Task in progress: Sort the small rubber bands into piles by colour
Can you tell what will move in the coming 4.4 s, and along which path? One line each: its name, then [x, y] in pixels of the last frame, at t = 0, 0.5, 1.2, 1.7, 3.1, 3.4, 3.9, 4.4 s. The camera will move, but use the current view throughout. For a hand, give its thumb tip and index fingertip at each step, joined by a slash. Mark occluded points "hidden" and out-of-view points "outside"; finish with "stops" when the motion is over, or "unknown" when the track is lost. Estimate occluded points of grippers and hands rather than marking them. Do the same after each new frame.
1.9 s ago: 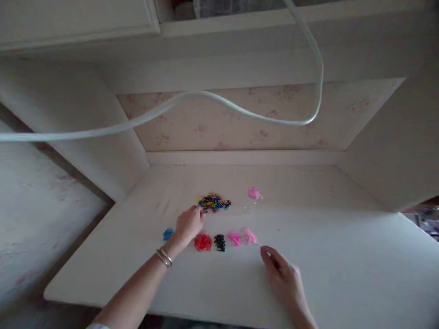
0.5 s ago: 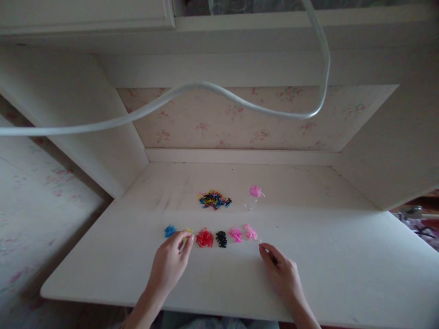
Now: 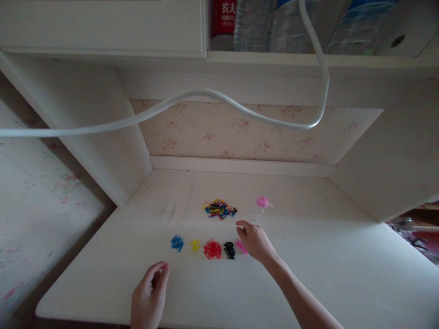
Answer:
black rubber band: [235, 211] [235, 211] [238, 218] [232, 247] hidden hidden hidden hidden
black rubber band: hidden hidden hidden [237, 216] [237, 216] [237, 216] [237, 217] [232, 232]
left hand: [168, 268]/[166, 268] [172, 268]/[171, 267] [175, 267]/[175, 266] [177, 267]/[176, 266] [239, 219]/[241, 218] [237, 217]/[239, 218] [239, 213]/[240, 215] [231, 231]/[232, 234]
right hand: [241, 226]/[236, 225] [241, 220]/[238, 215] [242, 218]/[241, 223] [236, 250]/[234, 254] [276, 266]/[270, 265] stops

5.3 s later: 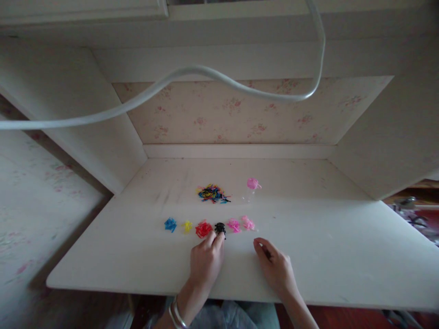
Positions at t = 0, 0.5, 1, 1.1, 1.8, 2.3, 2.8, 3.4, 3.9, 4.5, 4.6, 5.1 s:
black rubber band: hidden hidden hidden hidden [228, 199] [226, 214] [225, 232] [226, 233] hidden hidden hidden hidden
blue rubber band: hidden hidden hidden hidden hidden hidden hidden hidden [223, 201] [223, 201] [222, 201] [213, 204]
left hand: [220, 240]/[224, 234] [221, 240]/[224, 240] [198, 239]/[196, 239] [179, 241]/[177, 242] [169, 248]/[170, 251] [172, 249]/[172, 253] [173, 250]/[173, 253] [174, 249]/[174, 253] [190, 238]/[189, 243] [223, 206]/[222, 205] [223, 205]/[222, 203] [211, 206]/[210, 207]
right hand: [257, 244]/[253, 244] [257, 244]/[254, 244] [254, 243]/[252, 243] [252, 240]/[250, 242] [230, 200]/[230, 203] [229, 216]/[229, 219] [229, 236]/[228, 237] [230, 238]/[227, 236] [264, 237]/[262, 238] stops

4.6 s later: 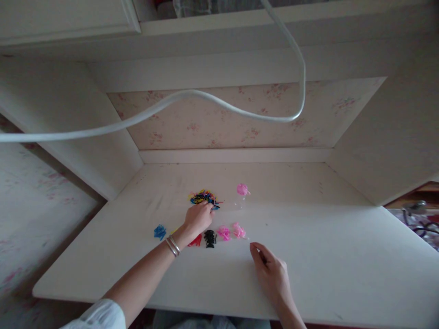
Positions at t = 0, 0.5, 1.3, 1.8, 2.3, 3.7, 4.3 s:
blue rubber band: [215, 207] [204, 210] [161, 232] hidden hidden hidden hidden
blue rubber band: hidden hidden [215, 207] [215, 207] [214, 205] [159, 231] hidden
left hand: [213, 212]/[213, 209] [199, 213]/[200, 214] [153, 235]/[155, 232] [144, 255]/[146, 252] [145, 255]/[148, 252] [146, 253]/[151, 248] [152, 246]/[154, 245]
right hand: [254, 248]/[249, 249] [253, 247]/[251, 249] [245, 250]/[247, 251] [218, 208]/[219, 208] [218, 206]/[218, 207] [166, 233]/[167, 236] [246, 248]/[247, 248]

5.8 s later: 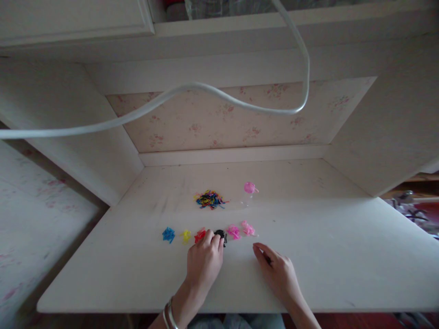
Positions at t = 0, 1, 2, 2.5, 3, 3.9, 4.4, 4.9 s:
blue rubber band: hidden [220, 207] [161, 235] hidden hidden hidden hidden hidden
left hand: [220, 241]/[219, 243] [157, 254]/[159, 253] [158, 258]/[164, 255] [161, 258]/[165, 256] [182, 241]/[185, 247] [208, 205]/[209, 205] [200, 204]/[203, 200] [207, 206]/[207, 207]
right hand: [258, 249]/[253, 248] [226, 216]/[224, 215] [166, 232]/[170, 238] [185, 238]/[189, 250] [271, 231]/[272, 232] [268, 231]/[266, 235] stops

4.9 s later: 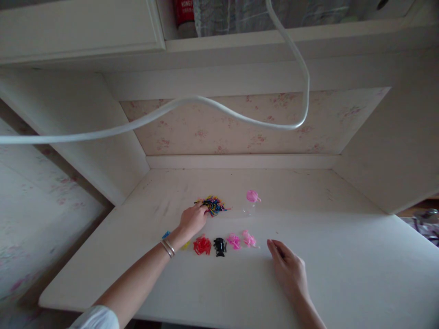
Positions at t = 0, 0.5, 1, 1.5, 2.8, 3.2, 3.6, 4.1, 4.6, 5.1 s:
red rubber band: hidden hidden hidden hidden [205, 230] [205, 242] hidden hidden hidden hidden
red rubber band: hidden hidden hidden hidden [228, 209] [228, 209] [228, 209] [228, 209] [227, 212] [210, 237]
left hand: [208, 212]/[208, 212] [205, 210]/[205, 212] [206, 212]/[207, 212] [208, 212]/[208, 214] [202, 231]/[203, 230] [202, 243]/[203, 240] [173, 252]/[174, 248] [165, 261]/[167, 259] [166, 264]/[169, 261] [168, 264]/[171, 262]
right hand: [269, 242]/[268, 246] [270, 243]/[268, 246] [269, 243]/[268, 247] [270, 243]/[268, 246] [269, 243]/[268, 247] [269, 244]/[268, 247] [269, 245]/[268, 247] [239, 226]/[238, 226] [230, 214]/[230, 216] [212, 236]/[212, 242]

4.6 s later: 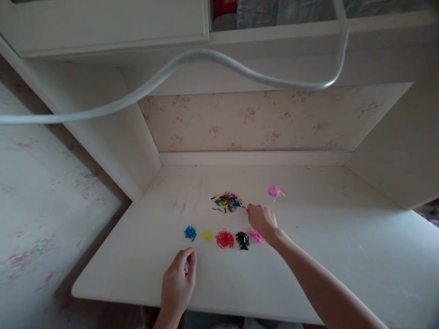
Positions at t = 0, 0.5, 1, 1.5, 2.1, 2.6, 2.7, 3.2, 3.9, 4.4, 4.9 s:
red rubber band: [246, 207] [234, 231] [229, 235] hidden hidden hidden hidden hidden hidden hidden hidden
red rubber band: [215, 209] [215, 209] [215, 209] [215, 209] [213, 209] [227, 233] [227, 233] hidden hidden hidden hidden
left hand: [195, 256]/[196, 253] [196, 257]/[197, 254] [195, 258]/[198, 255] [205, 229]/[207, 230] [213, 210]/[213, 213] [227, 233]/[227, 238] [227, 234]/[227, 239] [217, 227]/[218, 228] [180, 246]/[181, 243] [182, 245]/[184, 243] [183, 246]/[185, 244]
right hand: [251, 209]/[249, 211] [239, 230]/[237, 236] [233, 235]/[232, 242] [311, 253]/[310, 249] [309, 249]/[305, 246] [306, 249]/[303, 246] [305, 250]/[303, 247] [306, 250]/[303, 247] [243, 220]/[241, 218] [231, 209]/[233, 213] [235, 217]/[234, 223]

